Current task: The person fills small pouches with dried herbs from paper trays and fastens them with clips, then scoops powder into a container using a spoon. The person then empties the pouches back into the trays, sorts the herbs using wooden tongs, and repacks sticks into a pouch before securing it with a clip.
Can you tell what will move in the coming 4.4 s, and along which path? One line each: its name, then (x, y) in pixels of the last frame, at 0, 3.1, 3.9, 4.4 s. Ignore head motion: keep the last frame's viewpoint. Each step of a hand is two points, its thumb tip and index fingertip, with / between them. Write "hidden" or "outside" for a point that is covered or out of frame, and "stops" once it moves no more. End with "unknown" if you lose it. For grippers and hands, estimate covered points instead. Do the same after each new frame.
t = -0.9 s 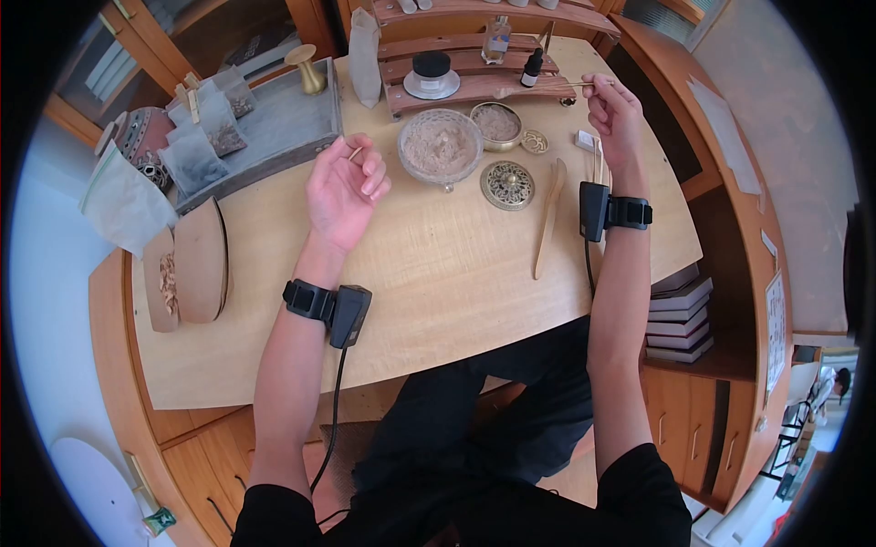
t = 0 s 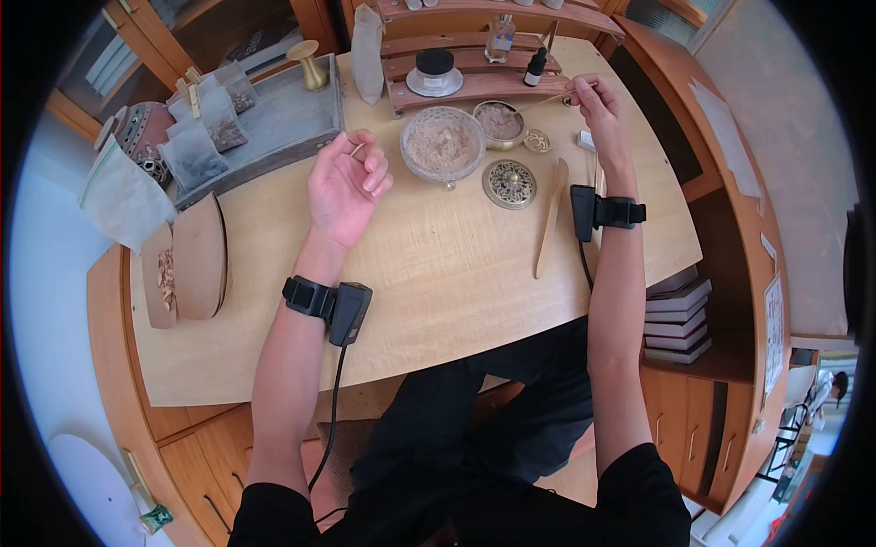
long brass spoon: (543, 101) (479, 111) (487, 105) (492, 104)
right hand: (578, 81)/(567, 88) (517, 87)/(502, 96) (528, 85)/(514, 90) (533, 83)/(518, 89)

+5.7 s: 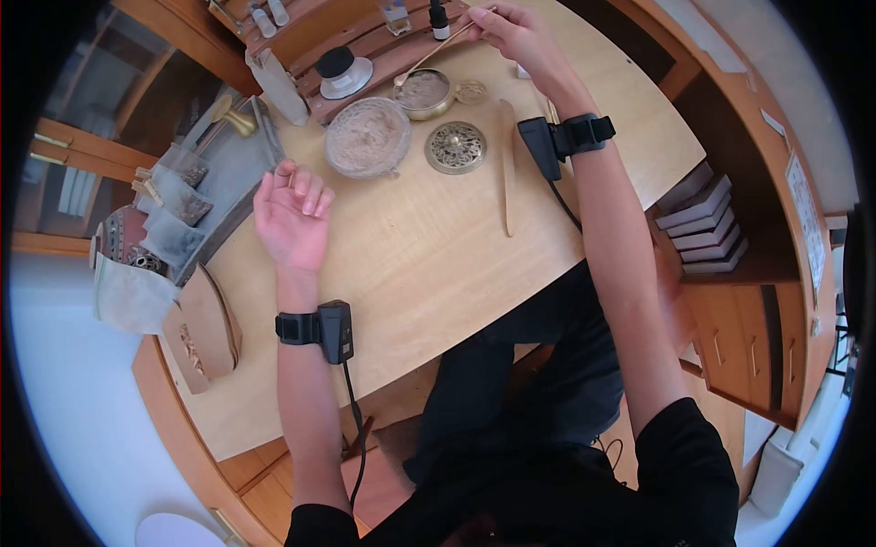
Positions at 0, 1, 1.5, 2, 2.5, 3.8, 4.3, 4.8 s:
long brass spoon: (435, 52) (388, 91) (393, 75) (439, 42) (440, 52) (378, 108) (390, 83) (395, 76)
right hand: (471, 13)/(463, 26) (413, 49)/(408, 65) (425, 33)/(414, 48) (488, 4)/(473, 13) (463, 21)/(455, 27) (401, 62)/(393, 78) (418, 42)/(408, 56) (426, 35)/(416, 48)

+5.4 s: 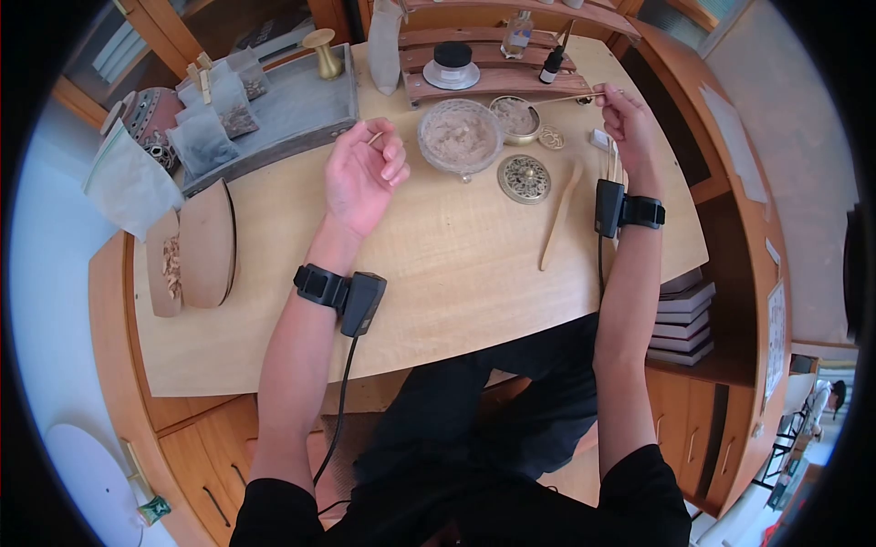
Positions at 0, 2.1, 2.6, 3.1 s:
long brass spoon: (561, 100) (504, 113) (492, 115) (507, 111)
right hand: (610, 84)/(595, 85) (552, 82)/(537, 91) (533, 101)/(520, 106) (556, 83)/(542, 92)

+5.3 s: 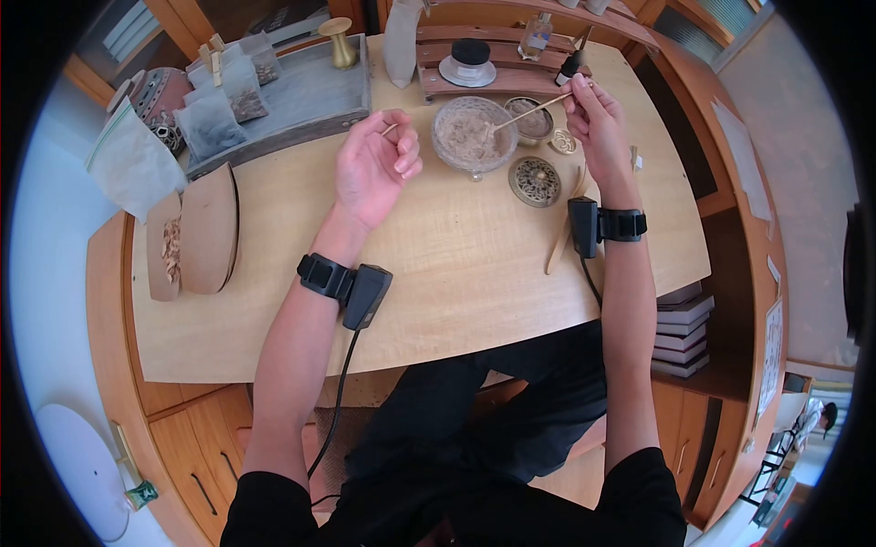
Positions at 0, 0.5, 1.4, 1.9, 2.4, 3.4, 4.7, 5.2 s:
long brass spoon: (532, 109) (534, 108) (565, 104) (531, 98) (513, 122) (536, 97) (575, 105) (572, 102)
right hand: (577, 79)/(562, 90) (582, 78)/(566, 88) (612, 82)/(597, 91) (591, 80)/(574, 86) (551, 92)/(535, 106) (586, 78)/(566, 83) (620, 83)/(605, 93) (616, 83)/(602, 90)

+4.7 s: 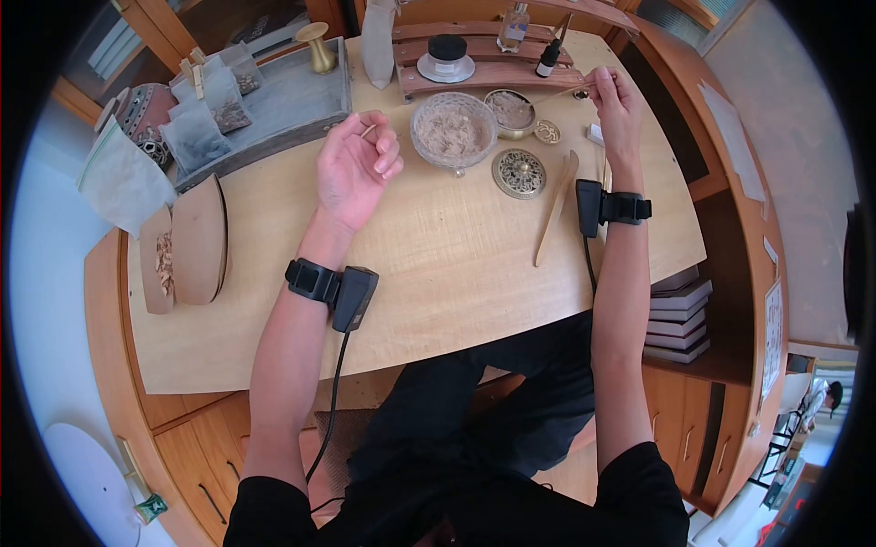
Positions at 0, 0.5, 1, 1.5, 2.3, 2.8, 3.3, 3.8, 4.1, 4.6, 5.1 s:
long brass spoon: (556, 94) (553, 91) (556, 86) (492, 103) (496, 101) (508, 91) (554, 76) (549, 89) (549, 90) (548, 74) (493, 114)
right hand: (599, 69)/(585, 80) (596, 69)/(582, 78) (603, 67)/(587, 74) (522, 85)/(505, 93) (543, 72)/(524, 84) (553, 69)/(533, 78) (608, 67)/(588, 69) (592, 70)/(574, 77) (580, 70)/(562, 74) (603, 65)/(582, 68) (524, 87)/(509, 102)

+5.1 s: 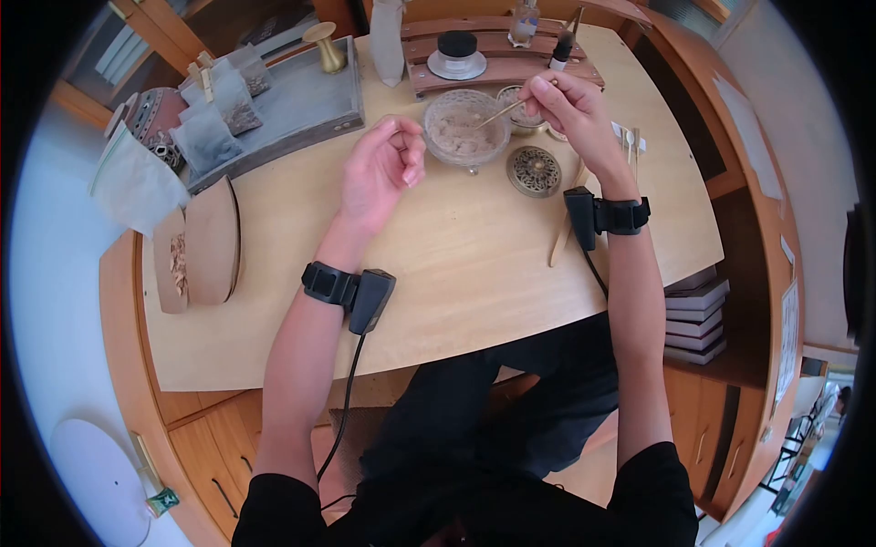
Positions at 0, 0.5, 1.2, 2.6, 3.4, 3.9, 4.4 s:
long brass spoon: (502, 111) (505, 103) (566, 75) (544, 88) (500, 105) (497, 117) (496, 119)
left hand: (385, 121)/(413, 129) (390, 124)/(416, 133) (389, 122)/(415, 132) (386, 123)/(412, 135) (415, 129)/(402, 106) (445, 150)/(422, 99) (424, 137)/(425, 106)
right hand: (533, 83)/(519, 98) (547, 70)/(531, 82) (619, 61)/(602, 64) (573, 54)/(571, 63) (545, 79)/(535, 84) (540, 88)/(528, 96) (533, 94)/(523, 104)

